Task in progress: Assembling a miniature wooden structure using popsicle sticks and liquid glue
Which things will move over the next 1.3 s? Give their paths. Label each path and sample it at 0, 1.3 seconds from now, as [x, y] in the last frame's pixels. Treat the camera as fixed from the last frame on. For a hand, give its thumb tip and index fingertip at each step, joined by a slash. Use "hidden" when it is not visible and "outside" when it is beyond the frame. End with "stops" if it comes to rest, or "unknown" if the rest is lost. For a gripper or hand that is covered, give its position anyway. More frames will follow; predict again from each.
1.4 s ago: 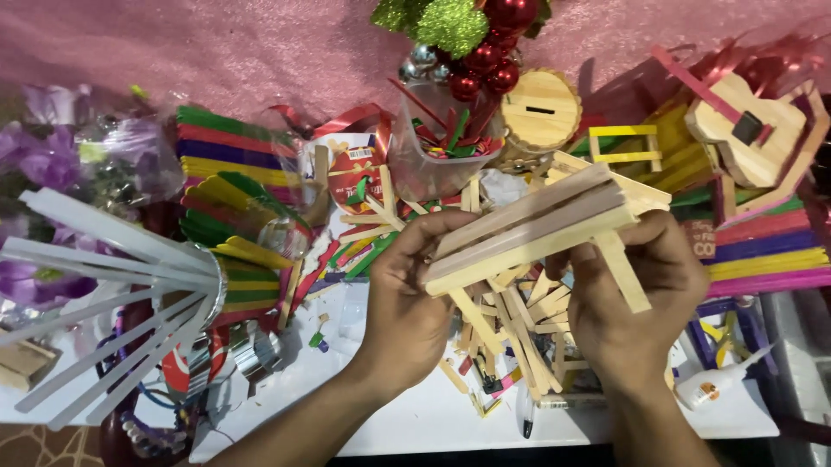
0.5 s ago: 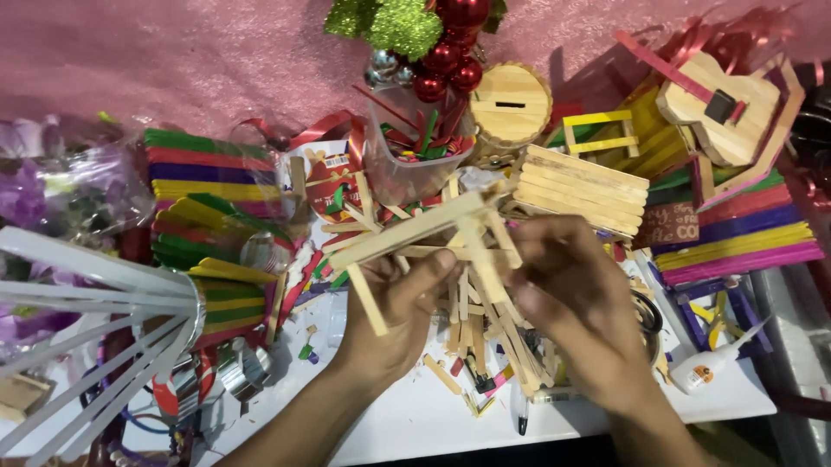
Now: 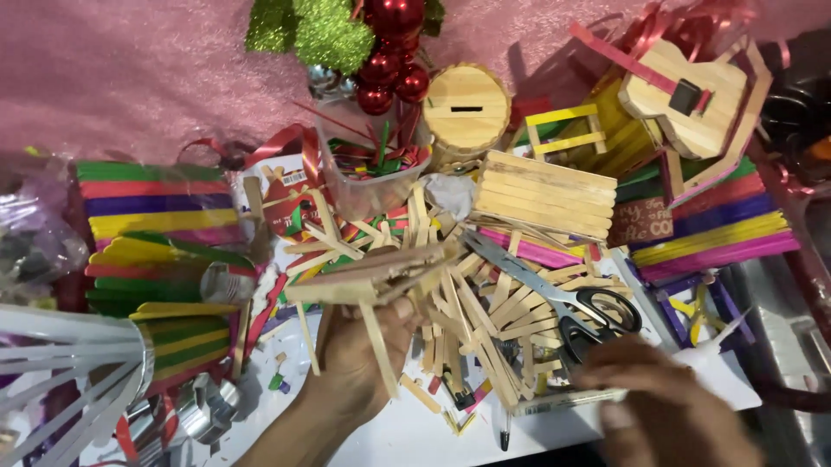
miniature popsicle-stick bench with legs: [370, 288] [380, 265]
small white glue bottle with long nozzle: [695, 359] [720, 367]
left hand: [402, 308]/[398, 260] [406, 289]/[402, 280]
right hand: [615, 405]/[613, 376] [704, 377]/[757, 372]

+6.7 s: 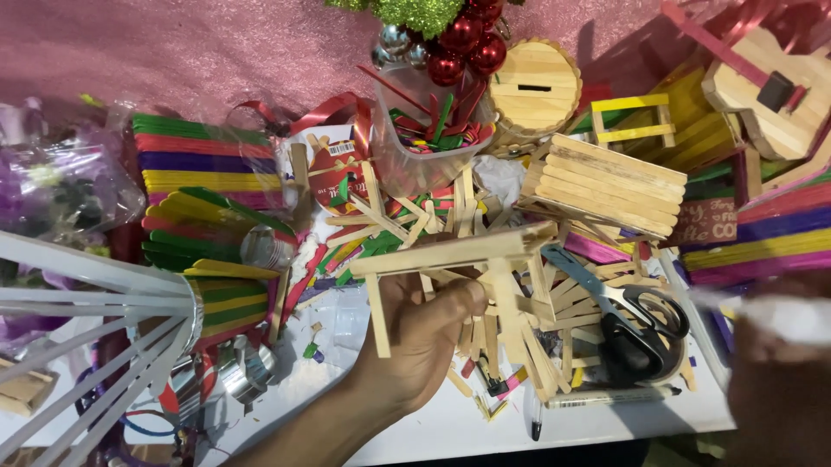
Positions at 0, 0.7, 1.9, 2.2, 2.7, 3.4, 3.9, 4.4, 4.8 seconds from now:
miniature popsicle-stick bench with legs: [454, 270] [467, 286] [512, 293] [527, 325] [532, 336] [536, 305] [554, 300] [557, 287] [532, 268]
small white glue bottle with long nozzle: [786, 319] [664, 296] [658, 328] [772, 342] [652, 273] [631, 290] [621, 279] [581, 313] [544, 346]
left hand: [469, 302]/[471, 261] [467, 311]/[462, 263] [498, 338]/[482, 271] [491, 359]/[490, 285] [488, 331]/[483, 256] [505, 338]/[475, 254] [511, 335]/[496, 260] [511, 305]/[496, 296] [461, 290]/[451, 270]
right hand: [807, 332]/[811, 295] [640, 320]/[636, 273] [643, 347]/[643, 283] [724, 354]/[706, 308] [615, 311]/[617, 292] [542, 329]/[571, 264] [550, 310]/[540, 272] [531, 301]/[519, 277] [504, 380]/[511, 303]

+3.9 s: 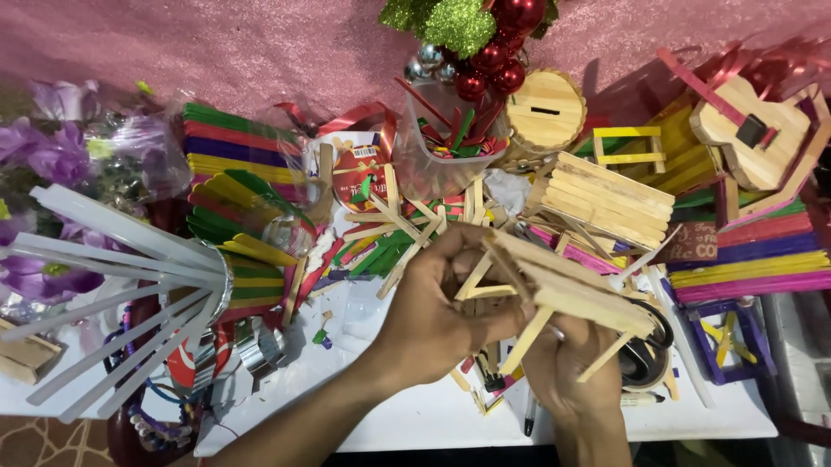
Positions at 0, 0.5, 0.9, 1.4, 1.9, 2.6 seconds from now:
miniature popsicle-stick bench with legs: [556, 296] [561, 282] [544, 259] [523, 324] [504, 333] [507, 350]
small white glue bottle with long nozzle: [613, 283] [579, 308] [547, 332] [738, 352] [686, 282] [676, 321]
left hand: [520, 320]/[509, 255] [523, 291]/[510, 284] [486, 270]/[480, 251] [460, 306]/[464, 292] [459, 332]/[455, 309] [441, 365]/[430, 357]
right hand: [549, 308]/[541, 275] [535, 296]/[525, 275] [510, 362]/[520, 294] [799, 358]/[724, 342] [672, 293]/[664, 257] [685, 335]/[683, 289]

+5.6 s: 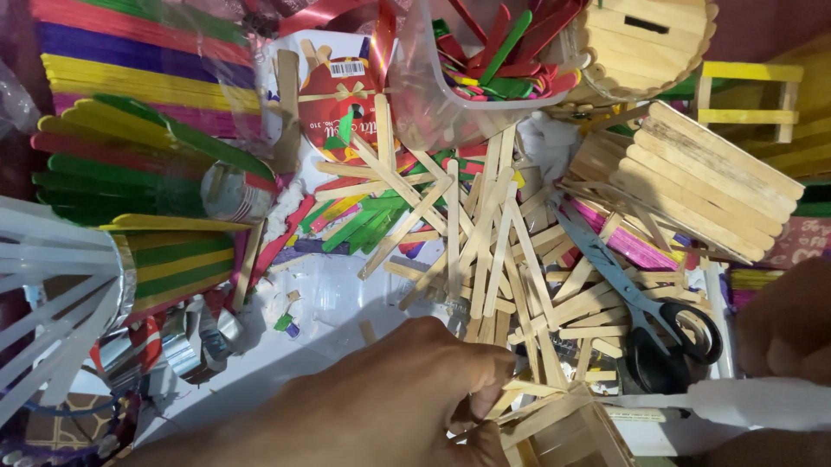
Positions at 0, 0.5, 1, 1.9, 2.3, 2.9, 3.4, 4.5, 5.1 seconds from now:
miniature popsicle-stick bench with legs: [565, 431] [565, 430] [589, 431] [562, 441] [567, 447] [585, 446] [571, 456] [559, 460] [550, 345]
small white glue bottle with long nozzle: hidden hidden outside [792, 389] [798, 353] [806, 308] [662, 300] [699, 295] outside
left hand: [471, 446]/[454, 422] [461, 444]/[454, 423] [484, 438]/[467, 416] [474, 464]/[450, 437] outside/[456, 437] [499, 460]/[451, 439] outside outside/[443, 466] [479, 321]/[470, 331]

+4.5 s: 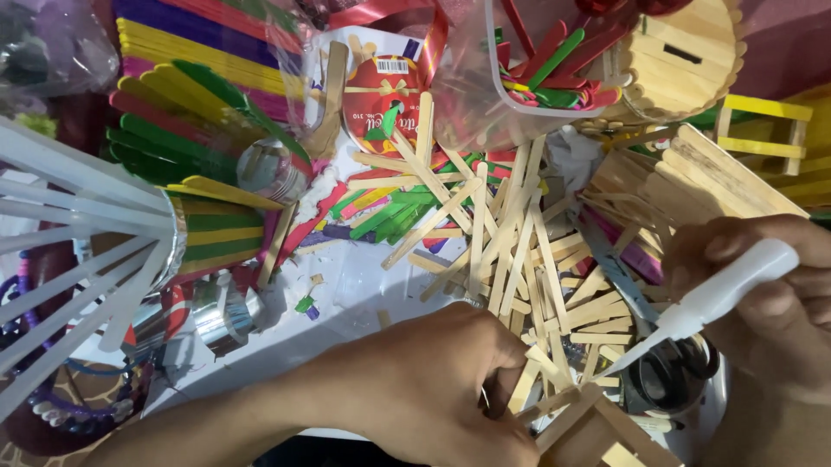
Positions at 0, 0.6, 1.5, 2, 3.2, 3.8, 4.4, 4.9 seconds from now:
miniature popsicle-stick bench with legs: [591, 428] [589, 321] [613, 392] [611, 394] [588, 314] [592, 290] [590, 272] [590, 276]
small white glue bottle with long nozzle: [725, 291] outside outside [830, 274] [712, 325] [812, 325] [799, 321] [781, 317]
left hand: [512, 445]/[475, 431] [522, 295]/[514, 304] [545, 373]/[547, 353] [549, 369]/[531, 374] [535, 335]/[522, 321] [535, 285]/[520, 297] [531, 262]/[468, 285] [533, 256]/[492, 278]
right hand: [759, 290]/[721, 255] outside outside [827, 304]/[787, 247] [631, 338]/[642, 317] [760, 326]/[724, 310] [761, 320]/[714, 302] [751, 320]/[694, 296]

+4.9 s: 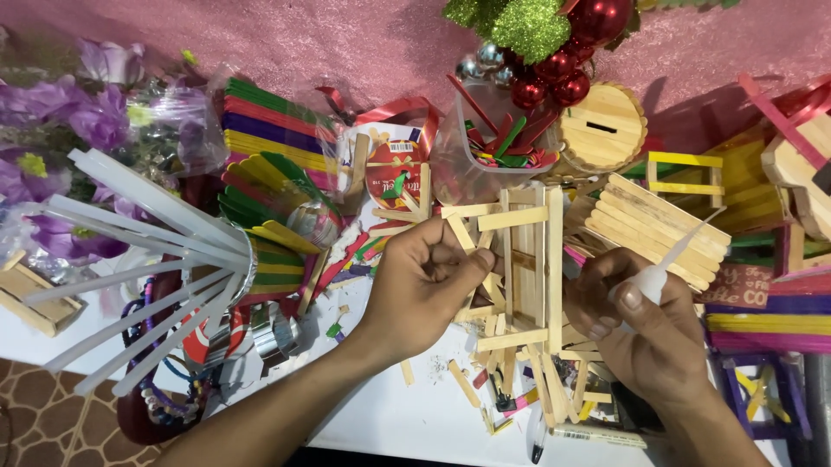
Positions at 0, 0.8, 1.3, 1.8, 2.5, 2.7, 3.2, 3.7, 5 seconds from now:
miniature popsicle-stick bench with legs: [523, 272] [542, 275] [597, 274] [611, 328] [607, 321] [583, 319] [535, 322] [517, 339] [568, 278]
small white glue bottle with long nozzle: [643, 287] [634, 307] [683, 285] [707, 283] [687, 292] [670, 284] [631, 305] [592, 314] [650, 277]
left hand: [487, 263]/[460, 277] [512, 291]/[486, 261] [515, 368]/[509, 259] [508, 331]/[525, 301] [499, 312]/[501, 288] [486, 294]/[483, 275] [463, 282]/[466, 261] [478, 286]/[479, 270] [563, 375]/[555, 276]
right hand: [626, 291]/[593, 282] [533, 347]/[512, 301] [613, 291]/[603, 274] [583, 326]/[610, 302] [607, 307]/[615, 267] [622, 291]/[608, 252] [637, 306]/[573, 299] [567, 336]/[556, 320] [615, 286]/[585, 262]

